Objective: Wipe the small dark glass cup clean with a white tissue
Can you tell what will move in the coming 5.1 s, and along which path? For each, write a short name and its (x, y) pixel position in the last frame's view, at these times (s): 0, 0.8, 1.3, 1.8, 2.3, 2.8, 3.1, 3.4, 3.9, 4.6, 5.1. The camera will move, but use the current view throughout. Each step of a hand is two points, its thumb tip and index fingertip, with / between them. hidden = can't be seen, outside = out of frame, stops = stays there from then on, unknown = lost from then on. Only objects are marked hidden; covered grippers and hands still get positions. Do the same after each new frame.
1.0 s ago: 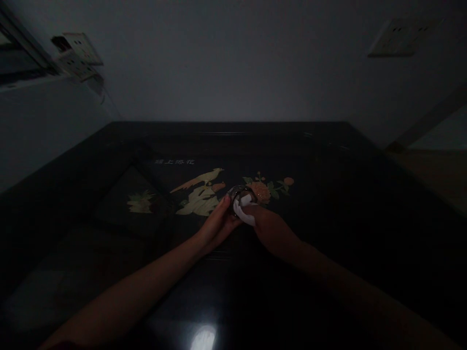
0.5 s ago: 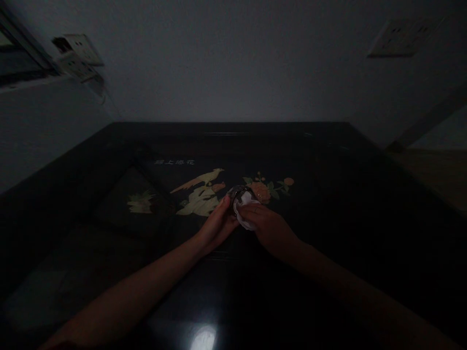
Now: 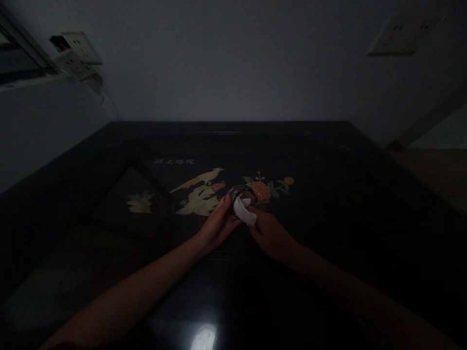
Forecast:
white tissue: (244, 211) (245, 213) (247, 213) (254, 205) (248, 207) (249, 212) (253, 207) (247, 214) stops
left hand: (231, 195)/(241, 194) (234, 197)/(241, 195) (231, 195)/(242, 194) (249, 222)/(243, 205) (232, 199)/(245, 198) (232, 197)/(246, 194) (240, 205)/(247, 198) (239, 207)/(245, 200) (233, 200)/(246, 197) (237, 204)/(244, 201) (234, 199)/(246, 196)
right hand: (249, 223)/(233, 212) (242, 225)/(230, 213) (252, 218)/(237, 214) (255, 216)/(244, 220) (254, 219)/(241, 218) (252, 218)/(245, 214) (257, 216)/(238, 207) (252, 220)/(231, 210) (253, 220)/(232, 213) (251, 221)/(229, 210) (254, 221)/(235, 214)

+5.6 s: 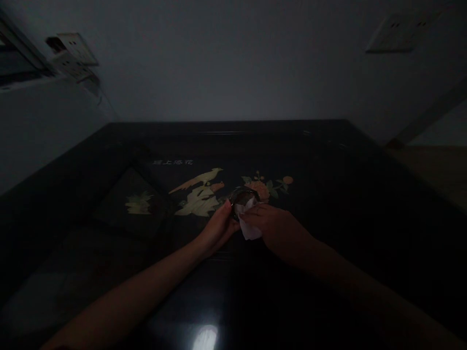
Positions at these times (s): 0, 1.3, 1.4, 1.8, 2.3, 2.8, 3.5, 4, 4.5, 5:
white tissue: (249, 220) (245, 218) (244, 217) (244, 218) (247, 218) (243, 217) (246, 215) (243, 212) (248, 212) (243, 212)
right hand: (255, 223)/(238, 220) (252, 225)/(231, 211) (248, 228)/(230, 210) (253, 225)/(231, 212) (253, 222)/(237, 215) (245, 229)/(229, 210) (250, 220)/(238, 214) (243, 220)/(228, 211) (252, 220)/(241, 215) (247, 224)/(230, 214)

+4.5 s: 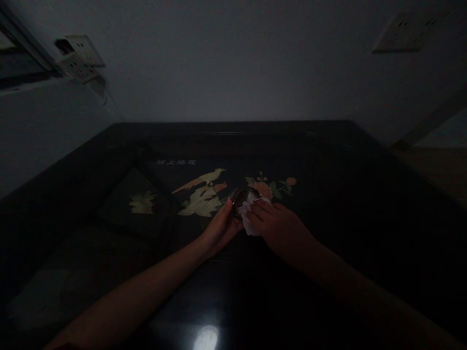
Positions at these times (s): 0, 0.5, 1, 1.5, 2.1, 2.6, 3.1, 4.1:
white tissue: (252, 214) (247, 214) (251, 217) (246, 221) (248, 217) (246, 218) (242, 216) (248, 209)
right hand: (256, 222)/(245, 217) (251, 226)/(234, 216) (255, 221)/(246, 218) (253, 230)/(230, 212) (251, 220)/(239, 215) (250, 222)/(242, 218) (244, 228)/(233, 212) (244, 221)/(241, 222)

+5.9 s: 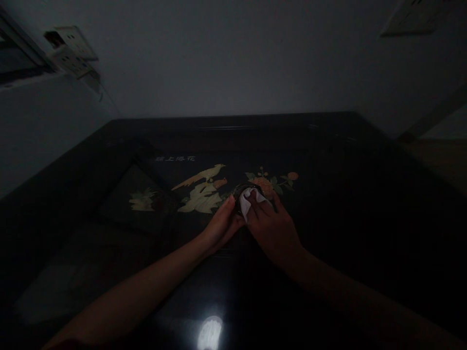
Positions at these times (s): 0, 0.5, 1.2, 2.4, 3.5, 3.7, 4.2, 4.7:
right hand: (250, 214)/(243, 203) (249, 217)/(240, 210) (249, 213)/(239, 200) (248, 214)/(240, 201) (239, 221)/(240, 212) (239, 223)/(243, 205) (242, 219)/(239, 201) (249, 219)/(241, 218)

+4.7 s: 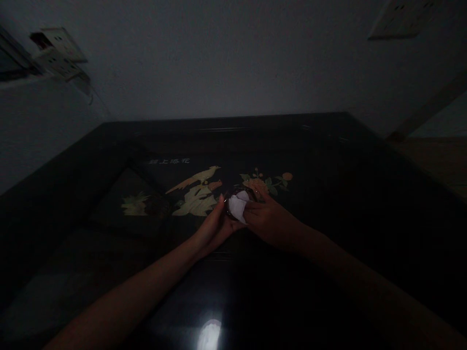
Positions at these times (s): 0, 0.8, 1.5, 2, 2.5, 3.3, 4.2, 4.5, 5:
left hand: (227, 193)/(243, 196) (228, 192)/(245, 195) (229, 193)/(245, 193) (230, 194)/(245, 194) (228, 192)/(245, 194) (232, 195)/(244, 194) (228, 193)/(245, 193) (231, 196)/(242, 191) (232, 204)/(236, 191)
right hand: (244, 219)/(236, 219) (235, 223)/(231, 205) (243, 218)/(238, 212) (237, 223)/(238, 202) (236, 227)/(236, 218) (237, 222)/(235, 205) (236, 226)/(234, 213) (240, 218)/(237, 206) (239, 217)/(233, 213)

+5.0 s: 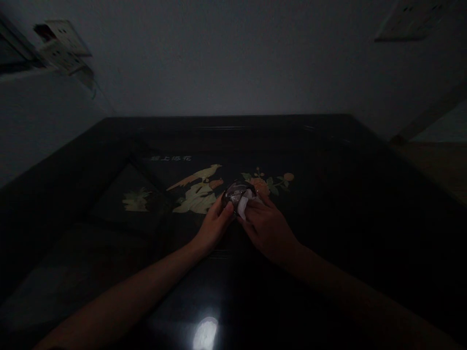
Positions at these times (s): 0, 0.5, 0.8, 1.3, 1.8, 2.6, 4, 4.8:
small dark glass cup: (238, 198) (234, 195) (235, 196) (229, 196) (228, 200) (232, 206) (260, 214) (265, 208)
white tissue: (247, 203) (249, 200) (243, 202) (239, 194) (270, 193) (263, 205) (229, 200) (244, 202)
left hand: (233, 203)/(237, 191) (230, 202)/(232, 188) (226, 197)/(234, 188) (216, 189)/(230, 186) (210, 190)/(230, 188) (212, 193)/(240, 196) (230, 193)/(224, 167) (253, 214)/(247, 212)
right hand: (240, 217)/(233, 212) (242, 208)/(230, 200) (238, 216)/(232, 214) (248, 212)/(229, 203) (274, 190)/(268, 185) (264, 205)/(264, 190) (286, 199)/(253, 194) (286, 205)/(259, 197)

